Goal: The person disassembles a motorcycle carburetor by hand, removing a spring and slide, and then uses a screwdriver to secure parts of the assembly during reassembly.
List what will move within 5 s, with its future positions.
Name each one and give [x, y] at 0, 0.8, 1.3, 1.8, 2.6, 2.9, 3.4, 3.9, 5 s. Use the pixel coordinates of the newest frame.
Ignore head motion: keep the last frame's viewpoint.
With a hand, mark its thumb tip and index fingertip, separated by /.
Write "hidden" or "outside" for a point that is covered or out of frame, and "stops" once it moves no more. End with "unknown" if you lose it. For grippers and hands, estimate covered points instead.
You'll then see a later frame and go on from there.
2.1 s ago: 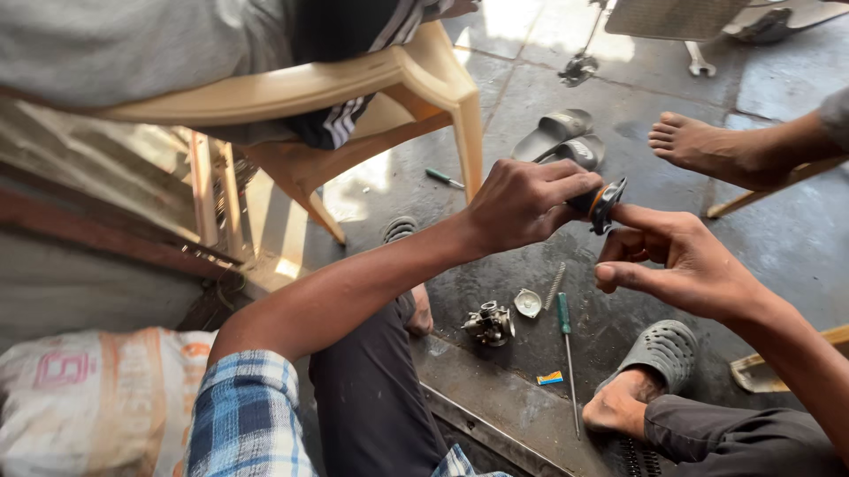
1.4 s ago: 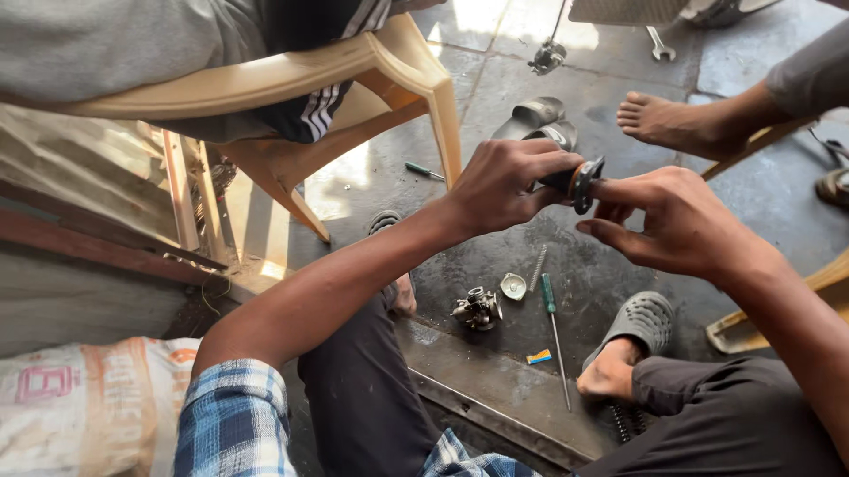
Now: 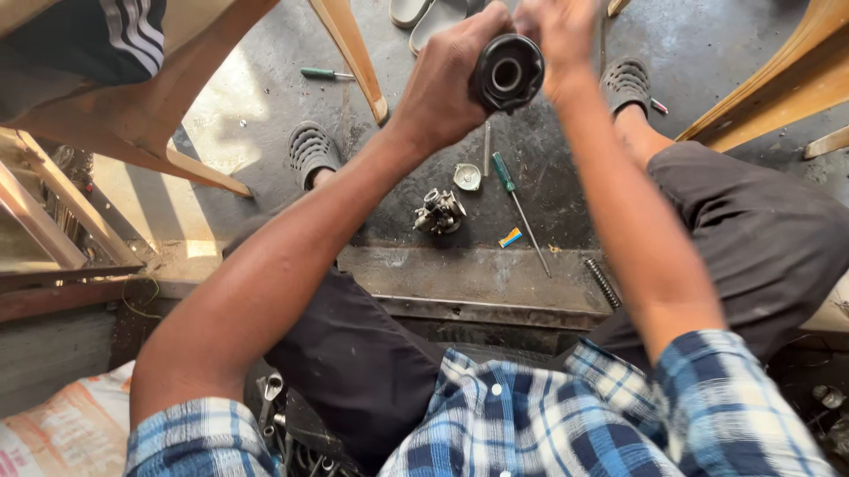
black carburetor slide with rubber diaphragm: [507, 72] [491, 7] [479, 9] outside outside outside [492, 40] [518, 90] [464, 2]
long silver coil spring: [487, 148] [487, 148] [499, 113] outside outside outside outside outside outside
left hand: [519, 81]/[504, 38] [493, 26]/outside [477, 14]/outside outside [497, 10]/outside [520, 7]/outside [540, 57]/[566, 2] [543, 119]/[616, 32] [538, 17]/outside

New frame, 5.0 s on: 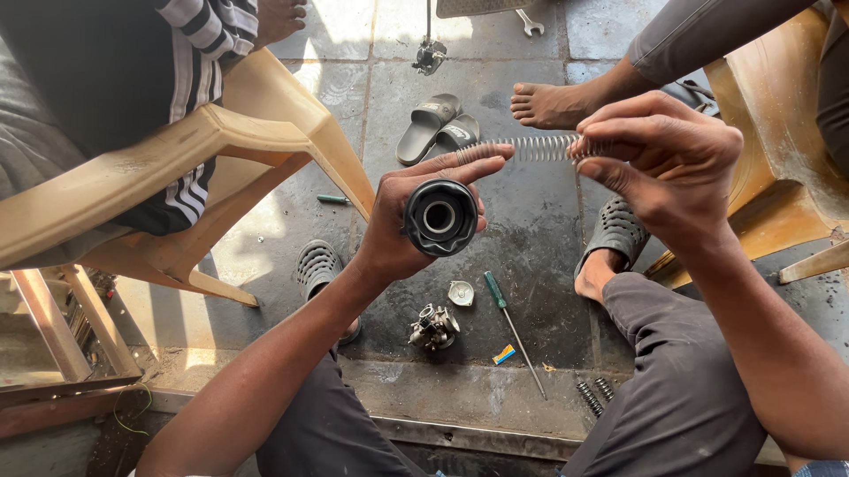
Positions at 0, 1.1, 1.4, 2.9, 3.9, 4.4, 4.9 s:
black carburetor slide with rubber diaphragm: [440, 217] [492, 260] [517, 261] [493, 236] [478, 242] [507, 262] [502, 264]
long silver coil spring: [533, 148] [531, 197] [559, 199] [542, 168] [494, 185] [540, 190] [542, 193]
left hand: [491, 227]/[501, 171] [512, 280]/[539, 243] [529, 276]/[564, 243] [528, 251]/[545, 210] [505, 247]/[530, 214] [524, 257]/[566, 199] [528, 270]/[568, 204]
right hand: [579, 164]/[588, 138] [538, 212]/[536, 179] [561, 211]/[558, 179] [559, 167]/[557, 139] [503, 180]/[496, 173] [552, 180]/[535, 171] [549, 204]/[555, 171]

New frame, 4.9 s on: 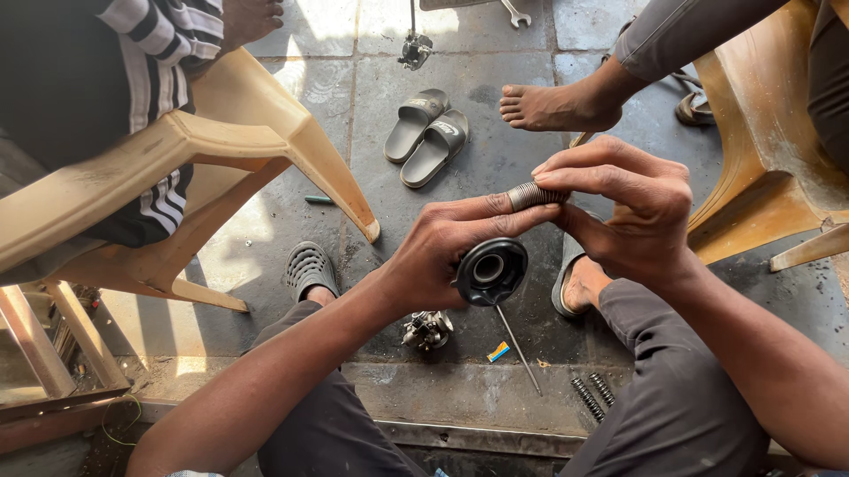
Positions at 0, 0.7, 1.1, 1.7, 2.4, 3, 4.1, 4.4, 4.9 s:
black carburetor slide with rubber diaphragm: [491, 270] [483, 293] [484, 291] [488, 279] [454, 246] [483, 282] [476, 219] [455, 202] [473, 230]
long silver coil spring: [528, 197] [526, 212] [522, 215] [519, 206] [549, 146] [508, 209] [537, 163] [533, 124] [520, 149]
left hand: [518, 276]/[555, 208] [490, 296]/[529, 268] [478, 278]/[522, 261] [500, 266]/[544, 222] [486, 244]/[511, 179] [485, 296]/[538, 249] [513, 224]/[528, 151] [503, 207]/[502, 132] [496, 240]/[516, 212]
right hand: [536, 207]/[541, 175] [522, 228]/[524, 192] [529, 227]/[523, 201] [539, 198]/[531, 198] [604, 147]/[612, 124] [517, 219]/[506, 198] [523, 190]/[523, 149] [569, 146]/[573, 116] [553, 165]/[547, 135]

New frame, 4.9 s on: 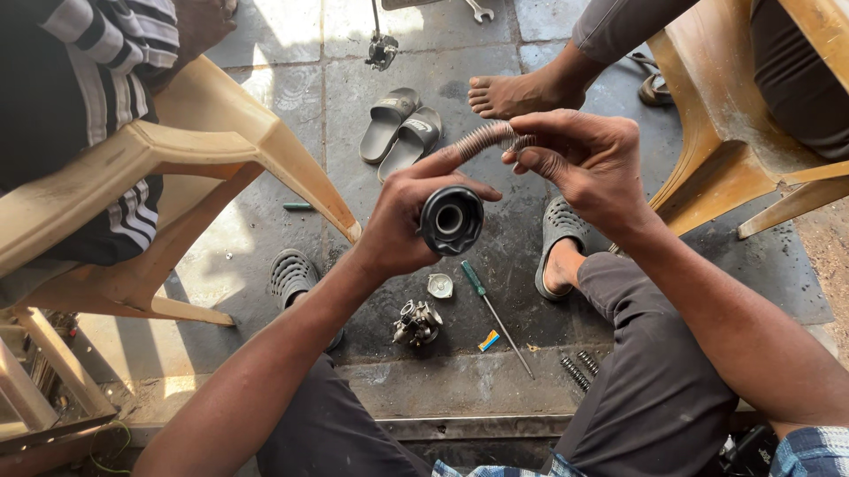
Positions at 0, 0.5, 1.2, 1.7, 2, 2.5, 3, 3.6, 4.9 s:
black carburetor slide with rubber diaphragm: [451, 220] [461, 240] [466, 264] [467, 266] [464, 264] [461, 267] [466, 267] [477, 280] [448, 241]
long silver coil spring: [490, 136] [495, 156] [490, 193] [491, 192] [490, 194] [488, 198] [490, 198] [496, 215] [473, 174]
left hand: [475, 228]/[492, 199] [480, 251]/[501, 217] [478, 266]/[503, 232] [472, 268]/[507, 233] [471, 263]/[503, 234] [469, 267]/[497, 237] [470, 269]/[499, 238] [481, 258]/[517, 240] [484, 247]/[501, 177]
right hand: [524, 150]/[515, 121] [523, 152]/[513, 123] [498, 205]/[488, 175] [504, 201]/[504, 170] [501, 205]/[501, 177] [499, 212]/[497, 180] [493, 217]/[492, 181] [499, 197]/[528, 216] [502, 195]/[491, 165]

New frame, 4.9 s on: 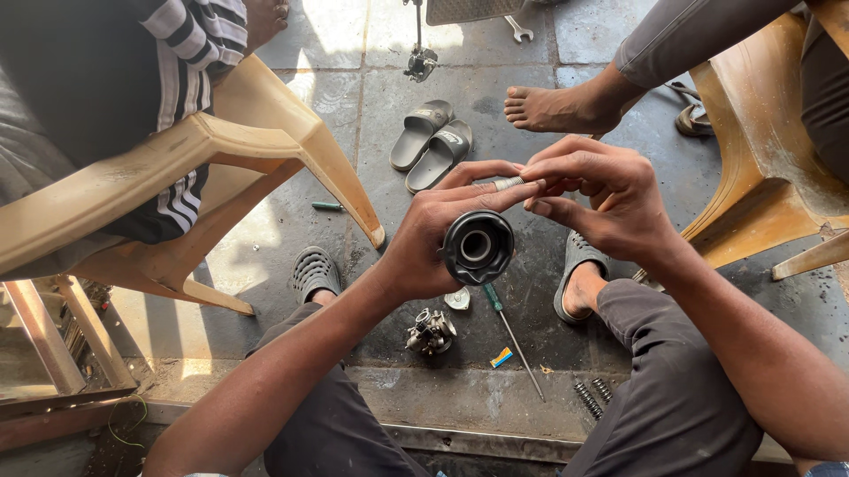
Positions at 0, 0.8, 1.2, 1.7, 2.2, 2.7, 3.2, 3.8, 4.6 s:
black carburetor slide with rubber diaphragm: [478, 246] [485, 270] [478, 254] [452, 234] [448, 216] [469, 217] [478, 214] [500, 220] [502, 215]
long silver coil spring: [508, 184] [532, 203] [540, 194] [554, 159] [659, 64] [530, 206] [505, 229] [511, 222] [501, 214]
left hand: [512, 257]/[538, 189] [496, 276]/[528, 249] [501, 259]/[535, 211] [488, 236]/[505, 204] [488, 218]/[496, 196] [499, 223]/[504, 200] [501, 223]/[509, 197] [521, 235]/[522, 202] [513, 230]/[516, 199]
right hand: [534, 207]/[526, 177] [545, 191]/[540, 175] [565, 166]/[569, 163] [624, 150]/[623, 142] [734, 119]/[731, 115] [573, 228]/[607, 196] [539, 250]/[569, 226] [514, 240]/[524, 225] [507, 239]/[508, 217]

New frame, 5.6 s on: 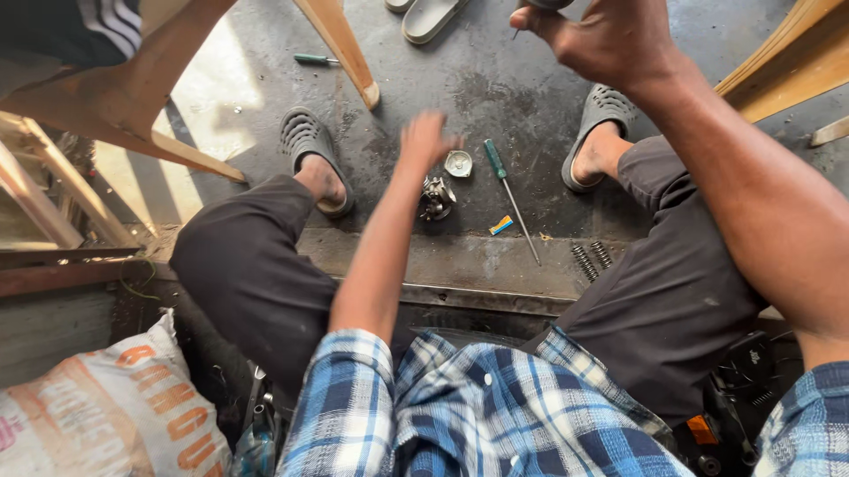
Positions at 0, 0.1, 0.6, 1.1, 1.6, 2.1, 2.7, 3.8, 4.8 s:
black carburetor slide with rubber diaphragm: [549, 0] outside outside outside outside outside outside outside outside
metal carburetor body: [436, 199] [436, 199] [446, 183] [446, 166] hidden hidden hidden hidden hidden
left hand: [461, 145]/[443, 119] [455, 185]/[437, 152] [449, 205]/[434, 176] [454, 199]/[431, 169] [492, 65]/outside [494, 57]/outside [503, 44]/outside [504, 43]/outside [468, 36]/outside

